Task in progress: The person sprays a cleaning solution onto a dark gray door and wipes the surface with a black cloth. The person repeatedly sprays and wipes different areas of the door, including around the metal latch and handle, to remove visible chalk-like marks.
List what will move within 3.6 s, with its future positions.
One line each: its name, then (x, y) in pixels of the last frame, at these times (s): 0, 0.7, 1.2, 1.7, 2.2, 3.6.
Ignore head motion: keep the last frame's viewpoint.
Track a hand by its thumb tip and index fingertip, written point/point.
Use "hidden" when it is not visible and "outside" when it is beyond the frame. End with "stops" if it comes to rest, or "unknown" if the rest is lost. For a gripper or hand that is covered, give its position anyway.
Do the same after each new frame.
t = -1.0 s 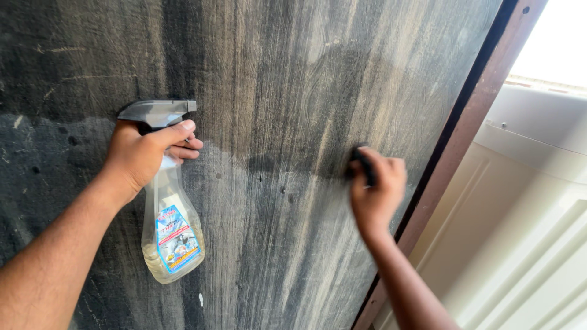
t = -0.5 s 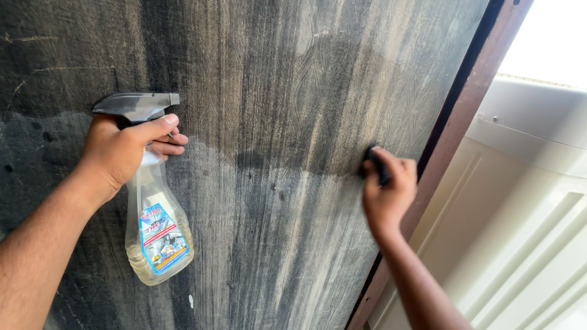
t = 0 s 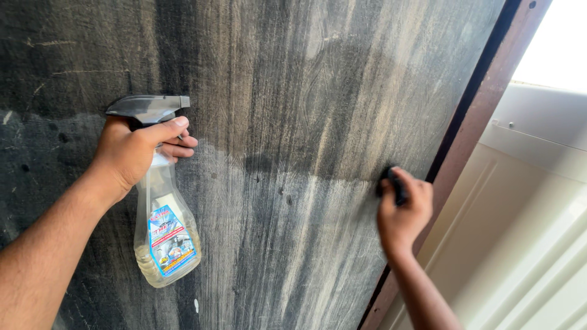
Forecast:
clear spray bottle: (161, 194) (161, 193) (160, 195) (157, 192) (214, 268) (176, 199)
black cloth: (393, 185) (373, 180) (364, 196) (351, 201) (356, 203) (389, 205)
left hand: (181, 121)/(186, 125) (181, 122)/(184, 122) (182, 123)/(185, 125) (180, 117)/(182, 118) (262, 200)/(259, 194) (200, 122)/(200, 137)
right hand: (388, 183)/(395, 172) (371, 177)/(376, 167) (362, 191)/(368, 180) (346, 194)/(355, 183) (351, 200)/(358, 188) (384, 198)/(392, 189)

